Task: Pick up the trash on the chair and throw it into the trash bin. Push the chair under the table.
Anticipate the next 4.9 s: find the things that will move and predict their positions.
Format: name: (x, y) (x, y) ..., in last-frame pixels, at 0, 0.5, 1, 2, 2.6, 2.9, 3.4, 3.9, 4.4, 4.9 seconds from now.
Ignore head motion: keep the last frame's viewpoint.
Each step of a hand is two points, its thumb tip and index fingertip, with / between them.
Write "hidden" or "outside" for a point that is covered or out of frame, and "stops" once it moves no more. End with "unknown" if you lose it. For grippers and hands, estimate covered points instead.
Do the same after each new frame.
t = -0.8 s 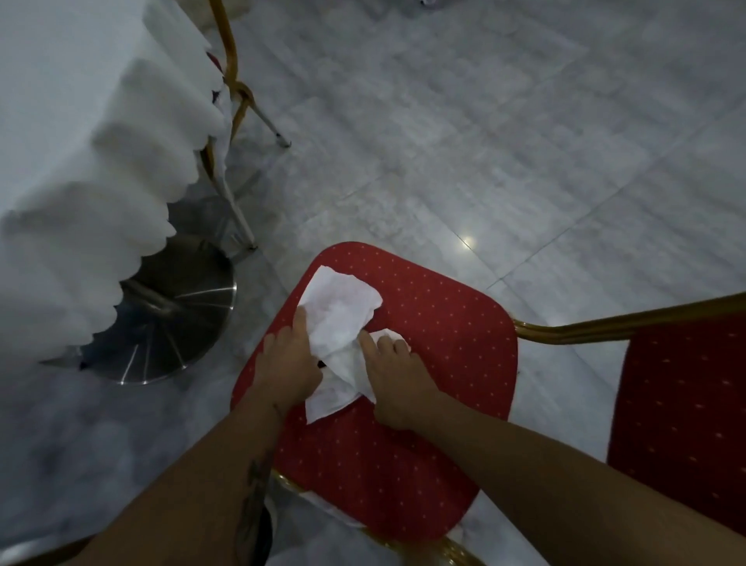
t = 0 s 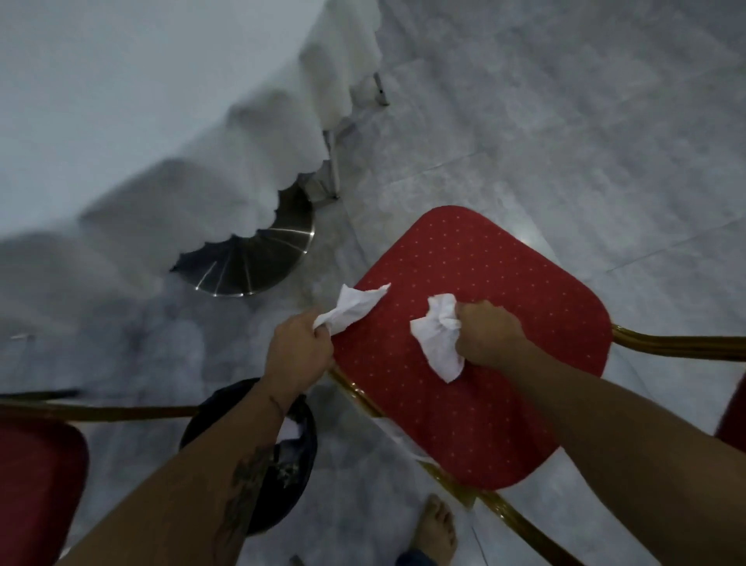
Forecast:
white paper tissue: (352, 307) (235, 434) (243, 452) stops
white paper tissue: (439, 336) (282, 441) (264, 432) stops
red chair with gold frame: (35, 478) (35, 478) (35, 478) (35, 478) outside outside outside outside outside outside
left hand: (319, 323)/(324, 331) (183, 467)/(185, 474) (126, 497)/(138, 492) unknown
right hand: (462, 332)/(457, 324) (271, 436)/(273, 433) (196, 426)/(208, 409) unknown

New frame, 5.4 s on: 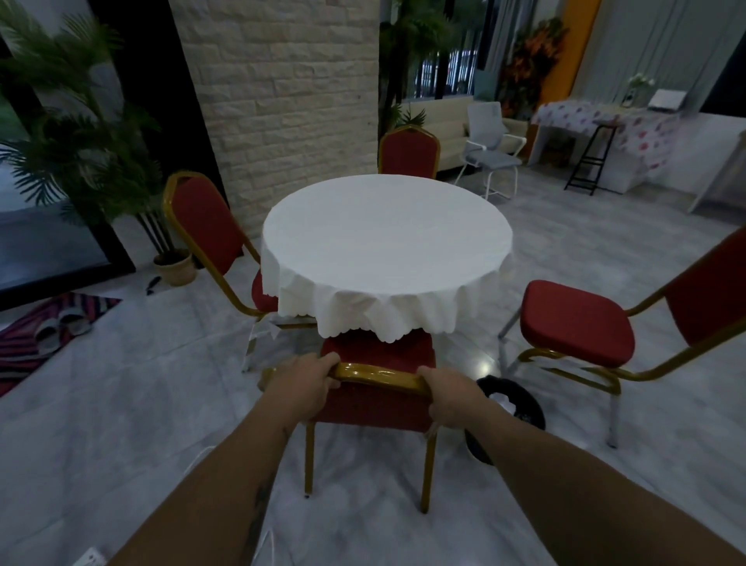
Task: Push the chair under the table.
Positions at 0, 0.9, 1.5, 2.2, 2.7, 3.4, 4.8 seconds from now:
red chair with gold frame: (373, 391) (391, 369) (459, 348) stops
red chair with gold frame: (606, 330) (606, 330) (606, 330) (606, 330) (600, 325) (567, 315) (501, 289)
left hand: (336, 378)/(338, 374) (418, 334)/(411, 327) (633, 254)/(634, 251) outside outside outside (659, 219)/(653, 219)
right hand: (432, 405)/(418, 383) (479, 357)/(467, 336) (719, 273)/(713, 249) outside outside outside (646, 209)/(630, 200)

